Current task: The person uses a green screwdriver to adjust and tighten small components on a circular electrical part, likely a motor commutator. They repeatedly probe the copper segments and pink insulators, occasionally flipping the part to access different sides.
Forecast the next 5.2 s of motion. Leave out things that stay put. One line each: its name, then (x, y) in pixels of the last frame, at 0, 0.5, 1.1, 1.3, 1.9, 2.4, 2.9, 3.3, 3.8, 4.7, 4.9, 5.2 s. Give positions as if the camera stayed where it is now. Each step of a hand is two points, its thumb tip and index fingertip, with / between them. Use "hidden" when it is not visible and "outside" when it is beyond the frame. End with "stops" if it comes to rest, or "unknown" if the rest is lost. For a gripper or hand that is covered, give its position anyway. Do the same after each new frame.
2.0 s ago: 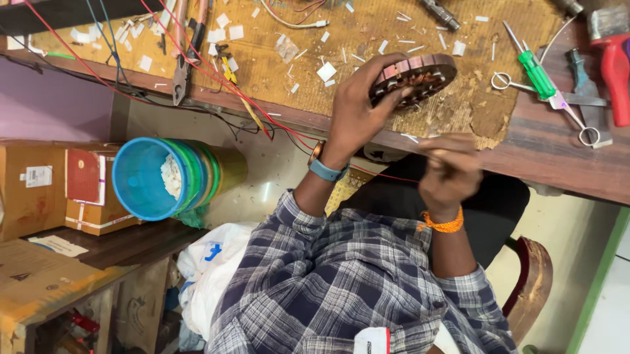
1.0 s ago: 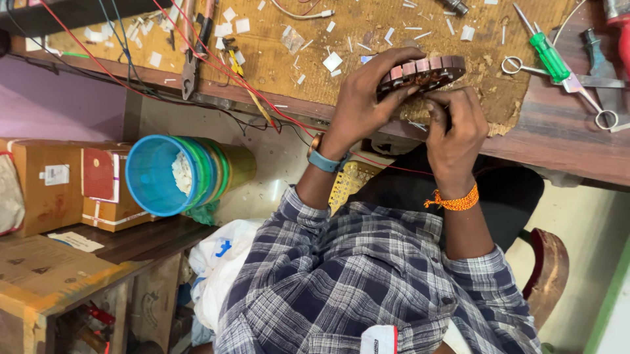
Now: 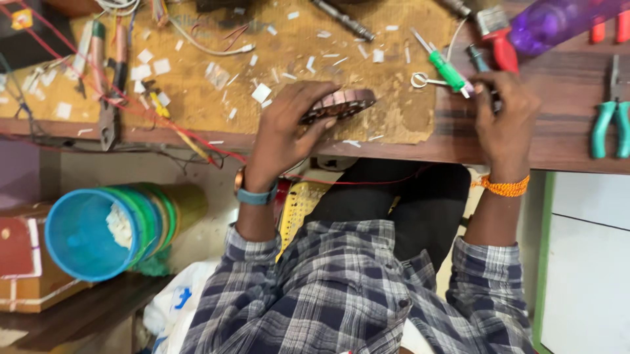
round motor stator with copper windings: (338, 104) (335, 114) (329, 113) (326, 113) (325, 112) (326, 107) (333, 109) (333, 109) (332, 113) (321, 142) stops
green screwdriver: (443, 66) (485, 77) (442, 133) (380, 128) (344, 152) (413, 91) (386, 111) (346, 151) (443, 19) (451, 54) stops
small white insulation paper piece: hidden hidden hidden hidden hidden hidden hidden hidden hidden (380, 196) (374, 215) (371, 214)
left hand: (336, 121)/(335, 80) (344, 127)/(340, 84) (341, 124)/(335, 87) (343, 121)/(334, 85) (336, 114)/(330, 86) (331, 112)/(323, 83) (342, 116)/(337, 82) (341, 114)/(338, 83) (345, 118)/(330, 63) (365, 227)/(371, 211) (360, 223)/(364, 214) (351, 230)/(358, 226)
right hand: (482, 84)/(478, 80) (491, 87)/(504, 64) (451, 111)/(467, 91) (401, 114)/(446, 80) (371, 118)/(390, 98) (422, 87)/(482, 58) (392, 90)/(424, 68) (364, 125)/(385, 114) (444, 32)/(447, 11) (386, 197)/(407, 149) (380, 213)/(392, 185) (380, 212)/(394, 193)

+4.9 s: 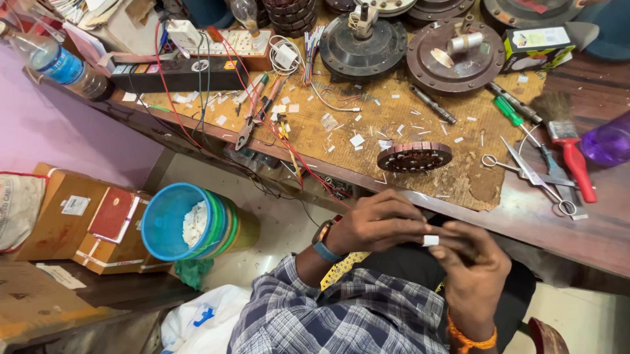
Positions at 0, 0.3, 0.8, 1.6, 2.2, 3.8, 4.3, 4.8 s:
round motor stator with copper windings: (414, 157) (414, 157) (414, 157) (400, 162) (395, 159) hidden (402, 160) (404, 165)
small white insulation paper piece: (430, 240) (428, 238) (438, 237) (424, 175) (410, 171) (417, 172) stops
left hand: (419, 241)/(426, 228) (411, 244)/(420, 235) (427, 245)/(429, 231) (402, 172)/(404, 151) (398, 173)/(397, 150) unknown
right hand: (433, 245)/(447, 224) (433, 245)/(449, 231) (442, 243)/(443, 238) (426, 173)/(431, 172) (416, 170)/(416, 171) (430, 176)/(425, 176) (423, 174)/(422, 173) (422, 179)/(420, 178)

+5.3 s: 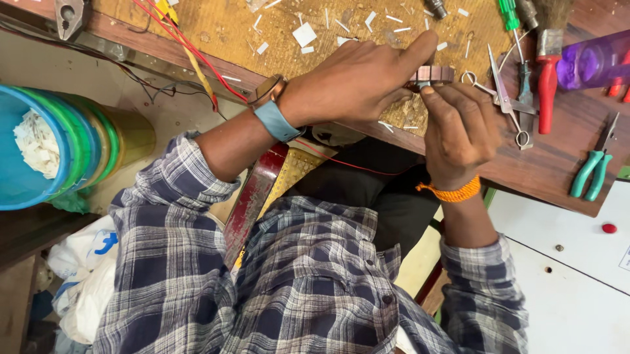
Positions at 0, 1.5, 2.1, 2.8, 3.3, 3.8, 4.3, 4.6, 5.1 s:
round motor stator with copper windings: (421, 76) (395, 96) (408, 109) (398, 120) (391, 118) (388, 98) (394, 87) (399, 84) (390, 92)
left hand: (403, 93)/(431, 35) (391, 114)/(390, 67) (403, 126)/(408, 84) (392, 128)/(394, 91) (383, 145)/(386, 109) (387, 114)/(382, 77) (392, 100)/(393, 70) (397, 95)/(398, 61) (389, 105)/(392, 58)
right hand: (430, 89)/(430, 91) (401, 108)/(420, 70) (415, 126)/(430, 94) (415, 131)/(427, 103) (400, 135)/(422, 108) (401, 108)/(414, 91) (399, 93)/(425, 54) (409, 89)/(429, 51) (404, 98)/(420, 69)

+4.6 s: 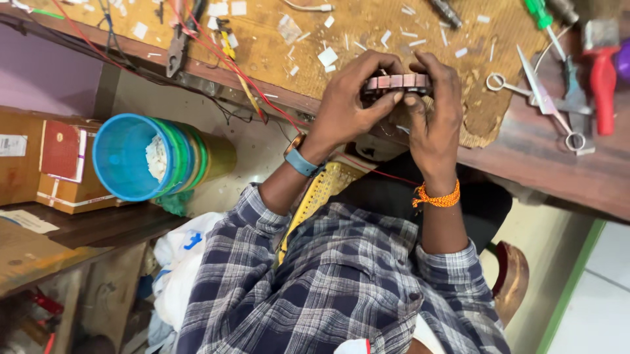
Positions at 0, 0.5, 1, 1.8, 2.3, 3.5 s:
round motor stator with copper windings: (398, 86) (395, 94) (423, 56) (448, 53) (459, 50) (435, 53)
left hand: (398, 95)/(394, 66) (398, 106)/(393, 64) (416, 73)/(408, 33) (432, 66)/(438, 16) (440, 66)/(450, 19) (412, 54)/(418, 24)
right hand: (404, 89)/(423, 53) (405, 97)/(421, 71) (493, 94)/(483, 80) (514, 89)/(503, 90) (453, 80)/(460, 80) (469, 104)/(475, 104)

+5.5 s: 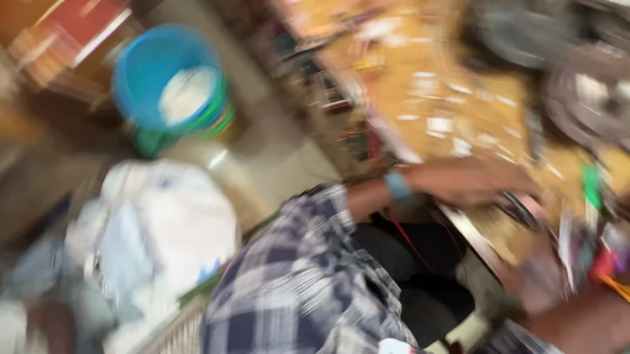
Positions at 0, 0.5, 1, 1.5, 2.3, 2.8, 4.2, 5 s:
round motor stator with copper windings: (517, 206) (557, 166) (562, 173) (568, 172) (554, 173) (553, 167) (543, 164) (541, 166)
small white insulation paper piece: hidden (591, 249) (571, 202) (561, 188) (578, 188) (567, 182) (554, 171) (552, 173)
left hand: (511, 205)/(552, 193) (537, 164)/(575, 144) (544, 171)/(579, 152) (549, 177)/(597, 155) (537, 177)/(580, 161) (549, 174)/(573, 156) (533, 175)/(554, 144) (530, 178)/(554, 144)

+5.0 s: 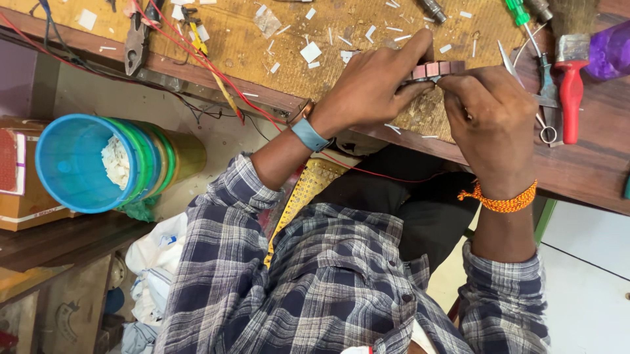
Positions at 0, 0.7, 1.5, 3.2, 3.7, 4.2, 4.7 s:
round motor stator with copper windings: (430, 72) (427, 69) (428, 61) hidden (413, 96) (430, 87) (421, 79)
left hand: (428, 89)/(429, 42) (418, 84)/(422, 39) (415, 84)/(423, 23) unknown
right hand: (453, 90)/(450, 84) (443, 84)/(443, 82) (445, 77)/(440, 78) (435, 115)/(427, 109) unknown

